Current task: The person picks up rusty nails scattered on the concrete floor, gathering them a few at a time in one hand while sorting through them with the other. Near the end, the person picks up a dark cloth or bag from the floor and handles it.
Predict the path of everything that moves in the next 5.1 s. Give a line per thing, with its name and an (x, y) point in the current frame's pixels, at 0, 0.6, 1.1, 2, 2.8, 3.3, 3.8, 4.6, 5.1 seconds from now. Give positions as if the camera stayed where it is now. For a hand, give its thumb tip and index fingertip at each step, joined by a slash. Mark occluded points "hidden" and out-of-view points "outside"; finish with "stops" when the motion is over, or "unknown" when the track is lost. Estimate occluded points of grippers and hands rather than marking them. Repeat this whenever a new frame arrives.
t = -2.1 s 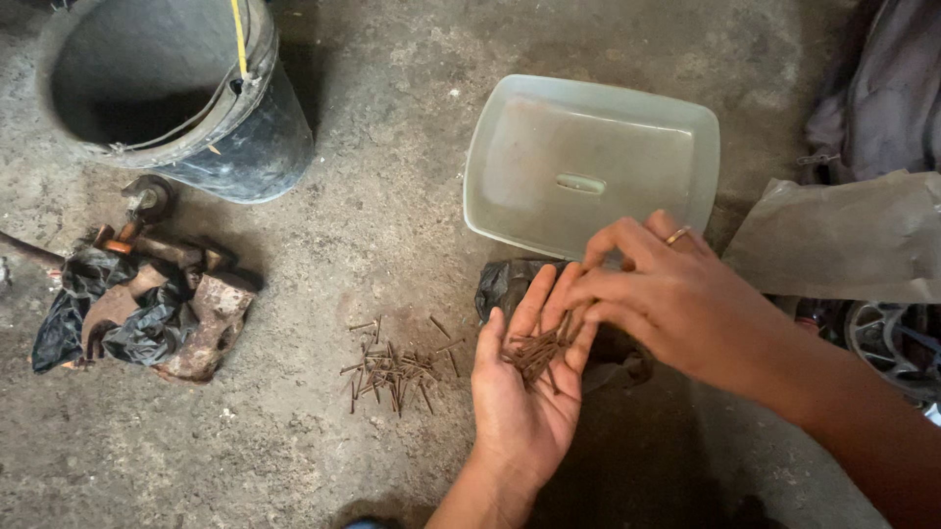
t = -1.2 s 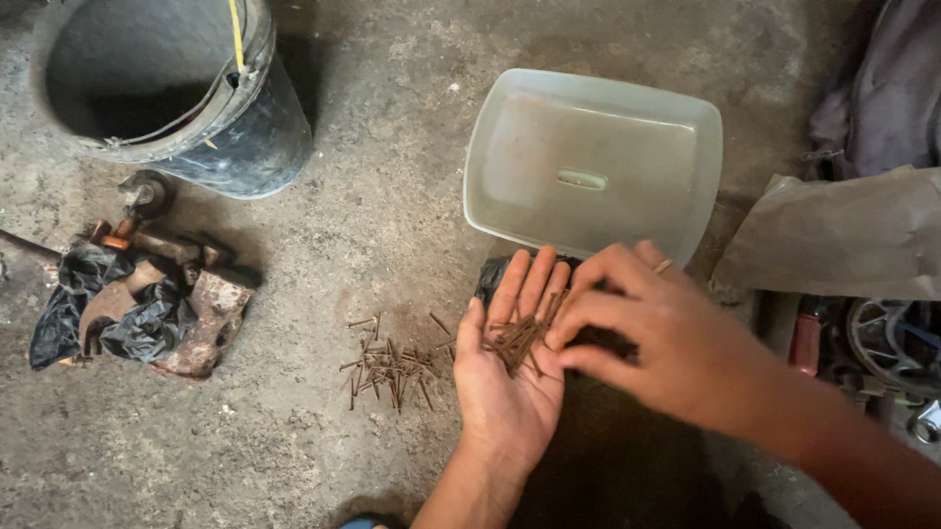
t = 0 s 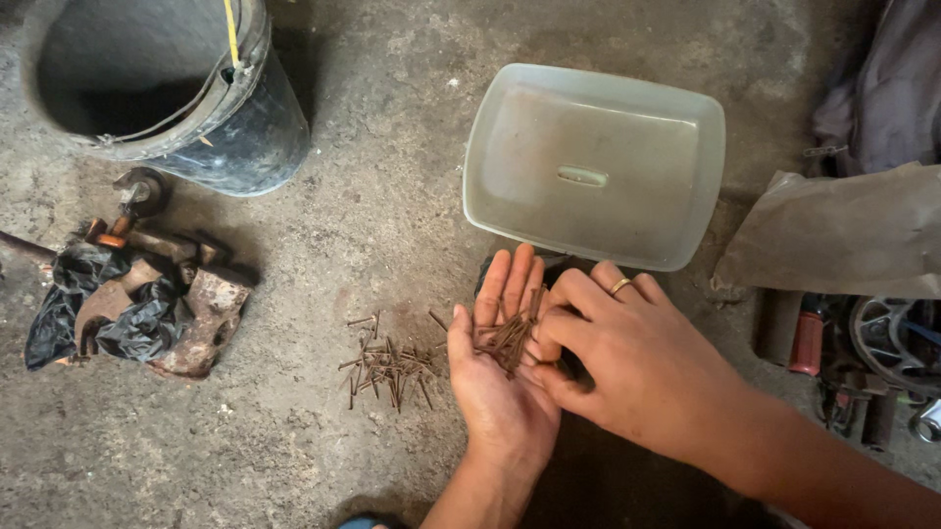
left hand: (456, 308)/(508, 250) (467, 305)/(508, 251) (466, 301)/(520, 249) (469, 305)/(533, 252) (473, 307)/(534, 260) (478, 307)/(535, 261) (477, 307)/(533, 260) (478, 306)/(540, 260) (466, 303)/(524, 254)
right hand: (542, 383)/(550, 357) (596, 362)/(617, 345) (612, 333)/(608, 302) (583, 347)/(584, 320) (586, 319)/(587, 298) (596, 303)/(594, 293) (618, 312)/(613, 285) (593, 329)/(586, 313) (624, 326)/(615, 297)

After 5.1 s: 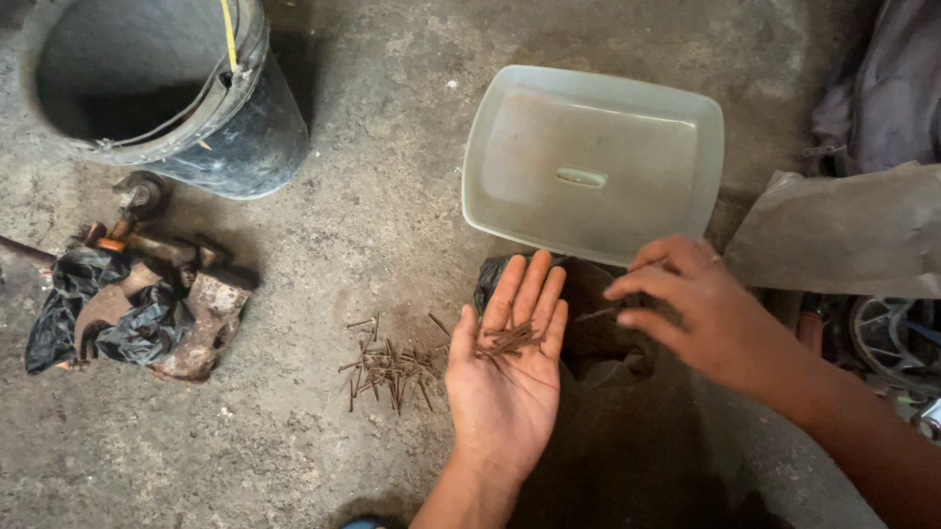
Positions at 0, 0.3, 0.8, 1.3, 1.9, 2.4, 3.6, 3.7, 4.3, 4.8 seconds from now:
small bunch of rusty nails: (510, 339) (521, 343) (531, 345) (525, 343) (530, 344) (530, 344) (547, 359) (547, 359) (564, 360) (551, 357)
left hand: (465, 304)/(522, 254) (474, 306)/(535, 261) (485, 304)/(549, 264) (473, 305)/(533, 262) (474, 308)/(543, 263) (479, 307)/(547, 264) (489, 310)/(574, 305) (490, 312)/(576, 306) (496, 316)/(593, 301) (484, 309)/(581, 281)
right hand: (622, 326)/(614, 297) (595, 328)/(587, 303) (558, 342)/(558, 324) (624, 311)/(627, 292) (573, 368)/(573, 341) (570, 362)/(574, 343) (542, 352)/(541, 333) (538, 353)/(537, 337) (543, 324)/(546, 311) (619, 303)/(618, 279)

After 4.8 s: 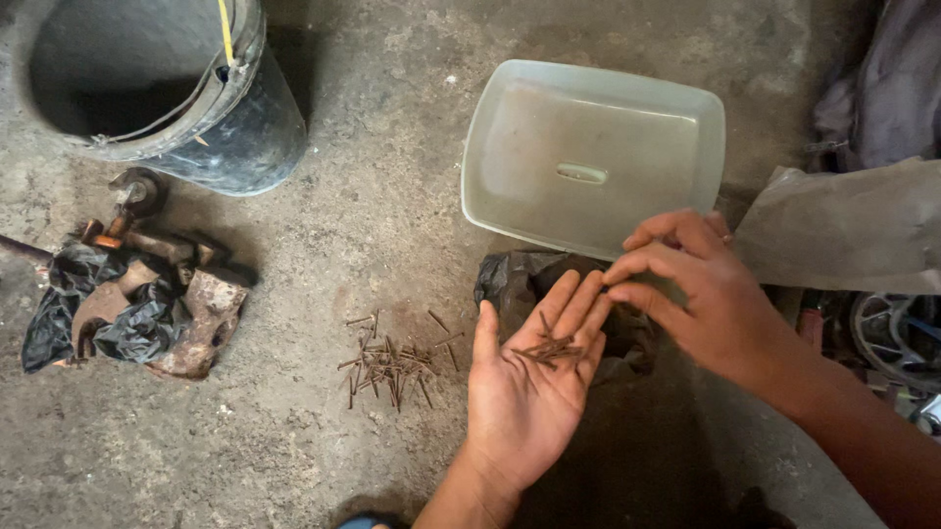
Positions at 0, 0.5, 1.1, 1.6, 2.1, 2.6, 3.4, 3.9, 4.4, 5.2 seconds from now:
small bunch of rusty nails: (548, 351) (560, 360) (555, 358) (530, 350) (535, 349) (537, 349) (531, 354) (530, 356) (573, 316) hidden
left hand: (482, 303)/(578, 275) (487, 299)/(595, 296) (484, 307)/(588, 295) (467, 306)/(556, 270) (473, 311)/(557, 278) (480, 310)/(571, 275) (466, 306)/(550, 272) (468, 307)/(554, 273) (463, 307)/(533, 266) (271, 361)/(312, 301)
right hand: (616, 297)/(615, 273) (570, 325)/(543, 306) (582, 317)/(579, 313) (629, 307)/(632, 289) (557, 358)/(559, 332) (553, 351)/(564, 333) (609, 324)/(603, 289) (551, 374)/(553, 353) (596, 333)/(599, 310) (503, 425)/(470, 388)

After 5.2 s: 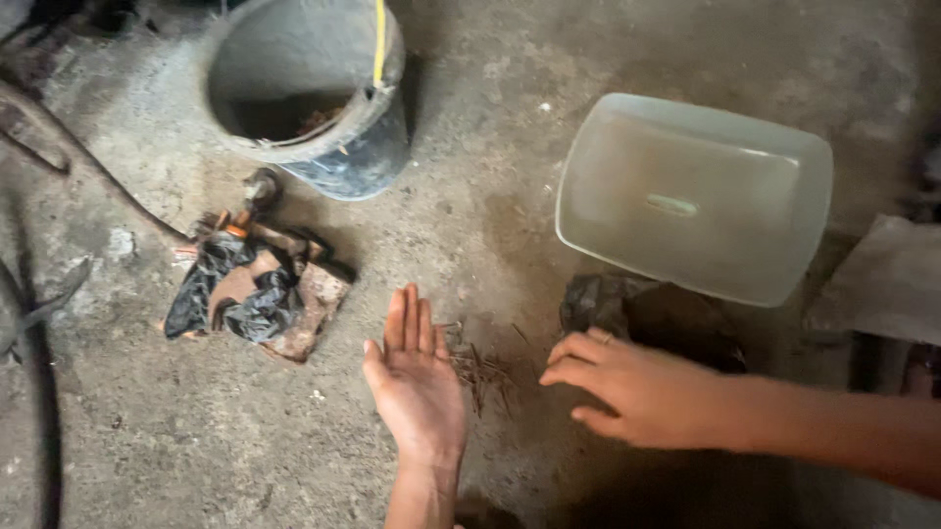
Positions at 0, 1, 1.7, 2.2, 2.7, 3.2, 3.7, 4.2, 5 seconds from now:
large bunch of rusty nails: (478, 367) hidden (430, 383) (401, 379) (403, 375) (432, 377) (457, 386) (413, 378) (389, 377)
left hand: (367, 340)/(401, 291) (383, 341)/(418, 314) (405, 360)/(442, 328) (376, 364)/(403, 330) (382, 359)/(403, 326) (411, 361)/(437, 331) (436, 359)/(464, 328) (391, 357)/(404, 326) (367, 356)/(378, 325)
right hand: (578, 423)/(546, 385) (509, 388)/(477, 368) (430, 393)/(420, 378) (481, 389)/(495, 327) (480, 406)/(468, 384) (495, 391)/(490, 369) (439, 405)/(424, 377) (481, 393)/(488, 337) (464, 435)/(463, 418)

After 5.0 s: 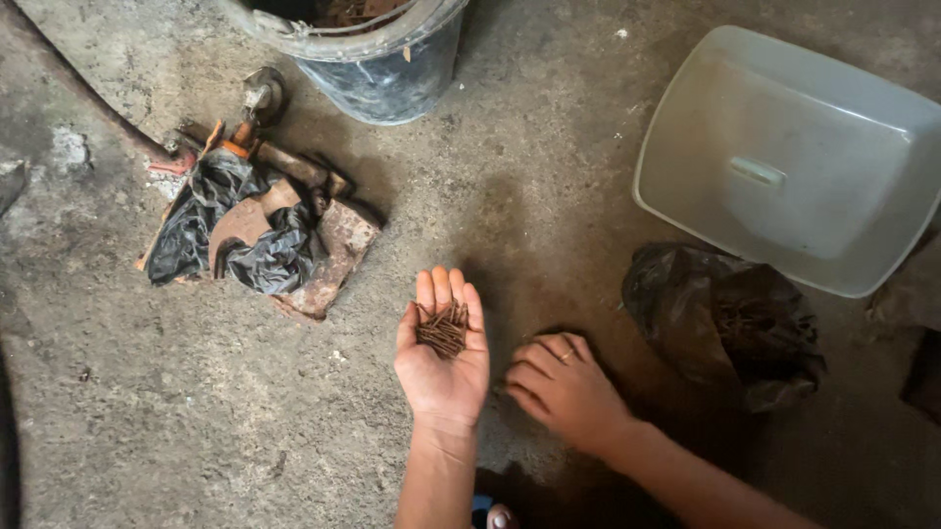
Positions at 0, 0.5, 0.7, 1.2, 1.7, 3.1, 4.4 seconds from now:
large bunch of rusty nails: (443, 332) (447, 335) (453, 338) (469, 344) (485, 346) (704, 365) (740, 359)
left hand: (409, 306)/(425, 272) (413, 309)/(429, 275) (420, 310)/(439, 276) (436, 318)/(459, 284) (453, 319)/(479, 288) (668, 317)/(708, 278) (716, 307)/(755, 274)
right hand: (514, 397)/(514, 379) (568, 415)/(545, 379) (576, 414)/(557, 386) (569, 399)/(552, 377) (574, 367)/(570, 349) (788, 377)/(784, 346) (813, 341)/(819, 306)

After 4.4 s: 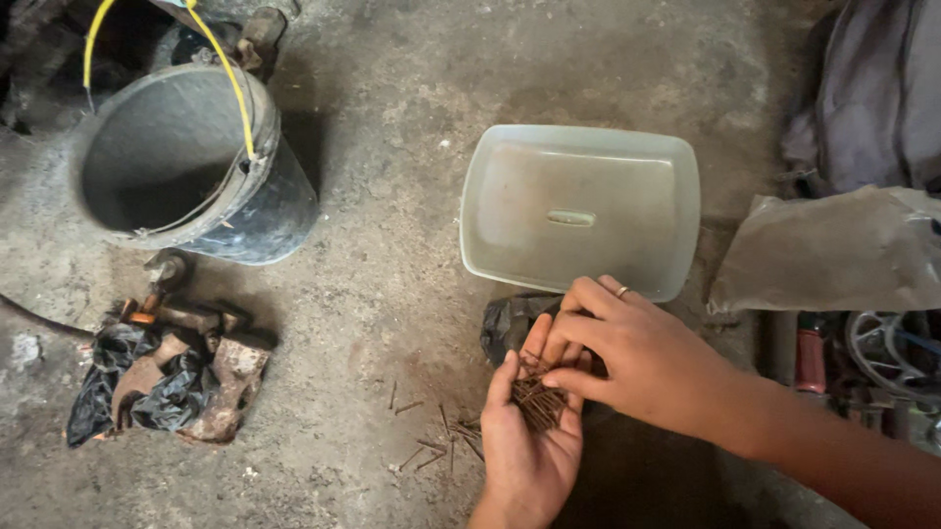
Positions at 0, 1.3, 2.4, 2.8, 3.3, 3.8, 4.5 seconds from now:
large bunch of rusty nails: (538, 401) (535, 399) (519, 397) (519, 407) (526, 413) (530, 395) (531, 405)
left hand: (510, 358)/(545, 321) (499, 357)/(540, 316) (481, 360)/(521, 318) (489, 356)/(530, 312) (495, 357)/(534, 316) (496, 351)/(537, 309) (501, 358)/(544, 318)
right hand: (552, 382)/(559, 349) (561, 379)/(562, 360) (622, 352)/(623, 332) (539, 414)/(533, 393) (531, 410)/(527, 395) (610, 358)/(600, 327) (548, 402)/(550, 391)

